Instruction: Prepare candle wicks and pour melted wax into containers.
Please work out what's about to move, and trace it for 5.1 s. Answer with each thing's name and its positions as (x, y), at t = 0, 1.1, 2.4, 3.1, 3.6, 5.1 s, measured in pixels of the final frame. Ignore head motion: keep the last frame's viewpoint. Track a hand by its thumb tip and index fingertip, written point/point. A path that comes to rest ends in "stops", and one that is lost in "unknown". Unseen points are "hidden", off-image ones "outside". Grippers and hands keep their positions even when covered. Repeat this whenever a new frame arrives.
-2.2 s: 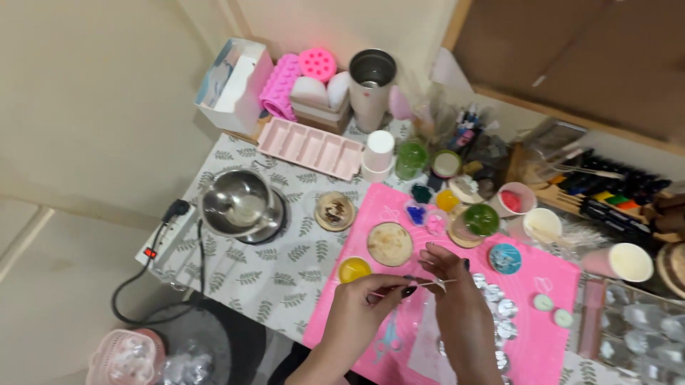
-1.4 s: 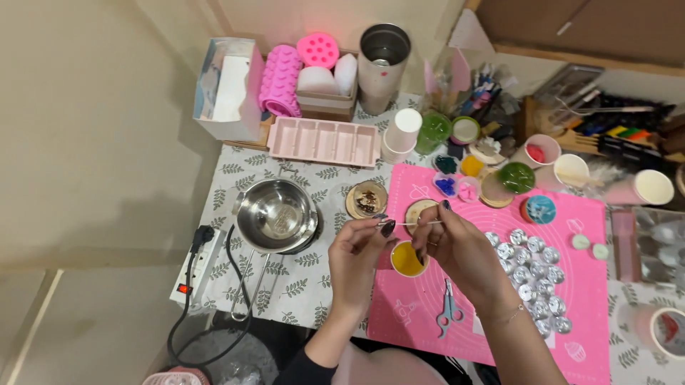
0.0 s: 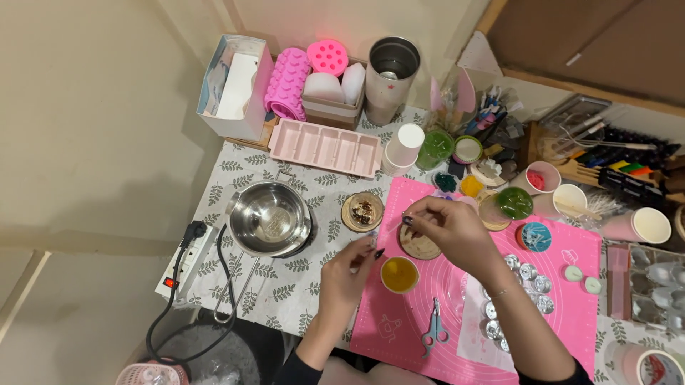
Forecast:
white candle wick: (394, 235) (365, 205) (367, 207) (367, 210) (373, 213) hidden
left hand: (375, 256)/(370, 236) (360, 265)/(351, 243) (362, 272)/(353, 248) (363, 277)/(353, 251) (365, 280)/(355, 254) (370, 214)/(366, 209)
right hand: (414, 219)/(411, 217) (377, 206)/(374, 198) (373, 208)/(372, 202) (396, 204)/(393, 196) (389, 212)/(388, 205) (377, 214)/(373, 199)

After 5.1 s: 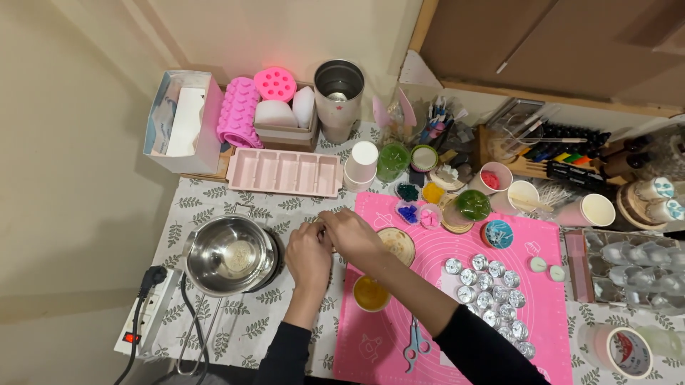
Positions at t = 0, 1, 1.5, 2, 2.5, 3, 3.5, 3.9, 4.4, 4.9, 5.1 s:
wooden wick-holder stick: (530, 204) (530, 205) (539, 195) (384, 198) (323, 222) stops
left hand: (326, 231)/(322, 226) (327, 230)/(324, 228) (323, 233)/(321, 229) (326, 231)/(325, 227) (326, 231)/(321, 228) (325, 229)/(322, 227) (322, 259)/(317, 249) (320, 281)/(313, 269) (325, 291)/(315, 276) (321, 300)/(309, 283) (328, 310)/(311, 284)
right hand: (331, 230)/(326, 216) (547, 208)/(557, 220) (571, 217)/(564, 215) (425, 215)/(414, 216) (354, 227)/(349, 229) (358, 226)/(355, 230) (354, 230)/(351, 236) (354, 231)/(353, 234) (350, 233)/(353, 220) (359, 229)/(362, 222) (399, 243)/(402, 230)

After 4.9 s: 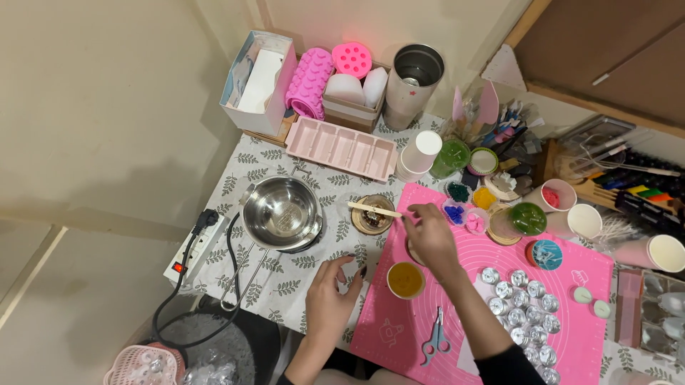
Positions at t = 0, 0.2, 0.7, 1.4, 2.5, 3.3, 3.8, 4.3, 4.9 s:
light blue scissors: (437, 336) (437, 336) (437, 336) (437, 336) (442, 327) (491, 381) (586, 242) outside outside
left hand: (358, 277)/(350, 258) (365, 288)/(352, 260) (411, 327)/(397, 261) (458, 358)/(422, 312) (439, 339)/(428, 311) (483, 378)/(473, 335) (613, 341)/(604, 262) (473, 235)/(454, 177) (499, 249)/(482, 200)
right hand: (406, 218)/(411, 212) (446, 240)/(451, 228) (496, 338)/(504, 326) outside (524, 362)/(528, 348) (514, 383)/(494, 352) (600, 270)/(599, 259) outside (628, 83)/(630, 67)

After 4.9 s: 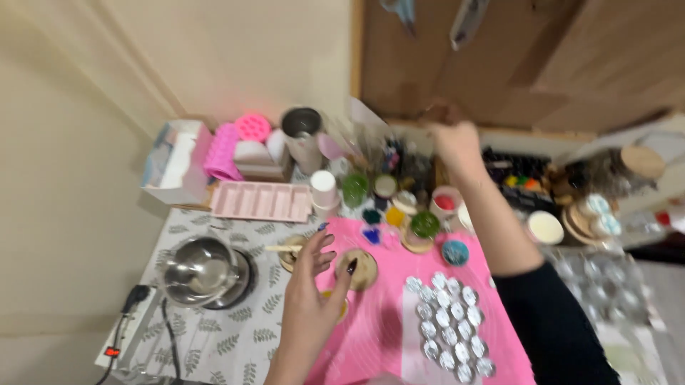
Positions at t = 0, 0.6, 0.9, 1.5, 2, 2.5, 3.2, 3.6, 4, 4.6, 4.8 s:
aluminium tealight cup: (413, 284) (413, 284) (413, 284) (395, 314) (404, 316) stops
aluminium tealight cup: (425, 311) (425, 311) (425, 311) (408, 294) (407, 301) stops
aluminium tealight cup: (428, 329) (428, 329) (428, 329) (428, 329) (428, 329) (441, 347) (395, 343) (400, 334) stops
aluminium tealight cup: (426, 294) (426, 294) (426, 294) (426, 294) (426, 294) (426, 294) (426, 294) (426, 294) (434, 316) (401, 356) (403, 354)
left hand: (348, 268)/(324, 230) (412, 326)/(401, 308) (424, 326)/(407, 304) (390, 317)/(369, 308) (391, 326)/(371, 316) (436, 350)/(424, 341) (390, 346)/(371, 338) (393, 336)/(375, 327) (394, 351)/(377, 340) (389, 369)/(374, 356) (388, 367)/(375, 351)
right hand: (424, 118)/(425, 106) (433, 287)/(433, 284) (420, 288)/(424, 287) (414, 287)/(417, 287) (433, 295)/(432, 293) (446, 303)/(444, 293) (447, 302)/(449, 297) (446, 304)/(451, 302) (444, 314)/(445, 312) (410, 352)/(415, 349) (444, 317)/(446, 314)

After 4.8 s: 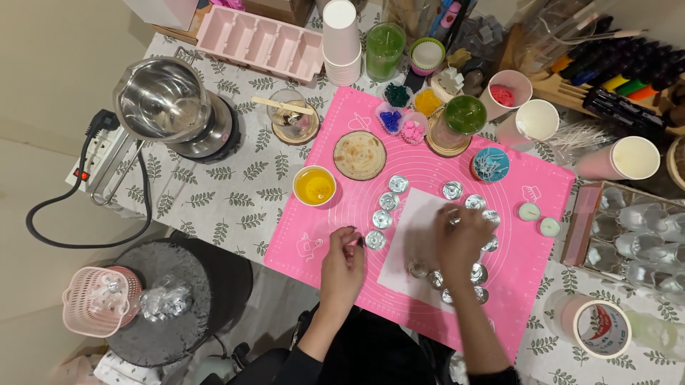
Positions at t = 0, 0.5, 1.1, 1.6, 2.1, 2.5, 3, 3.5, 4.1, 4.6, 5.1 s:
aluminium tealight cup: (453, 190) (444, 191) (418, 189) stops
aluminium tealight cup: (475, 203) (475, 203) (475, 203) (475, 202) (412, 210) stops
aluminium tealight cup: (459, 214) (459, 214) (459, 214) (459, 214) (455, 213) (451, 212) (430, 220) (400, 227) stops
aluminium tealight cup: (417, 268) (417, 268) (417, 268) (417, 268) (417, 268) (417, 268) (417, 268) (417, 268) (417, 268) (411, 265) (398, 246)
left hand: (359, 247)/(350, 230) (374, 226)/(363, 209) (370, 239)/(358, 216) (373, 246)/(358, 218) (366, 248)/(351, 220) (365, 246)/(351, 220) (369, 245)/(355, 219) (360, 242)/(351, 222) (395, 266)/(384, 233) (402, 262)/(392, 233) (391, 243)/(382, 216)
right hand: (440, 214)/(443, 212) (453, 191)/(456, 193) (461, 192)/(464, 191) (484, 204)/(485, 203) (423, 208)/(423, 210) (451, 205)/(453, 200) (446, 213)/(446, 217) (406, 224)/(409, 227) (456, 262)/(455, 251) (451, 251)/(460, 248) (454, 245)/(457, 242)

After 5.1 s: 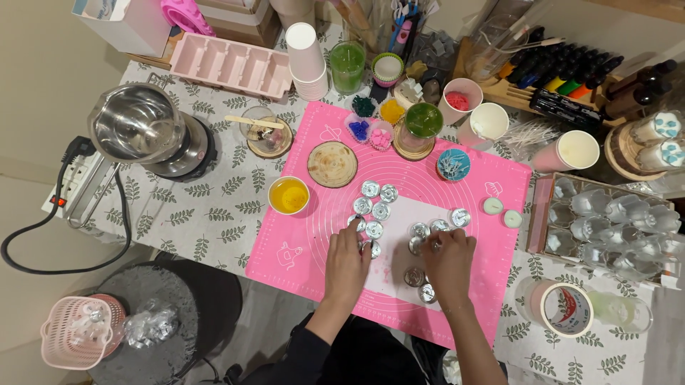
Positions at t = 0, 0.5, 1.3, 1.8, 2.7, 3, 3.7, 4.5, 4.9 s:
aluminium tealight cup: (416, 246) (407, 197) stops
aluminium tealight cup: (421, 230) (421, 230) (406, 222) (398, 214) stops
aluminium tealight cup: (440, 227) (440, 227) (440, 227) (440, 227) (436, 223) (425, 230) (390, 229) stops
aluminium tealight cup: (457, 236) (457, 236) (457, 236) (457, 236) (457, 236) (457, 236) (457, 236) (454, 233) (409, 241)
left hand: (367, 246)/(356, 220) (356, 246)/(343, 220) (357, 253)/(344, 227) (353, 254)/(341, 228) (349, 255)/(336, 227) (350, 255)/(336, 227) (352, 254)/(338, 226) (359, 253)/(345, 226) (352, 252)/(336, 226)
right hand: (427, 243)/(431, 241) (419, 196)/(419, 197) (414, 222)/(416, 222) (443, 225)/(440, 219) (443, 219)/(445, 216) (433, 224)/(434, 224) (402, 233)/(406, 237) (465, 217)/(466, 222) (425, 239)/(427, 240)

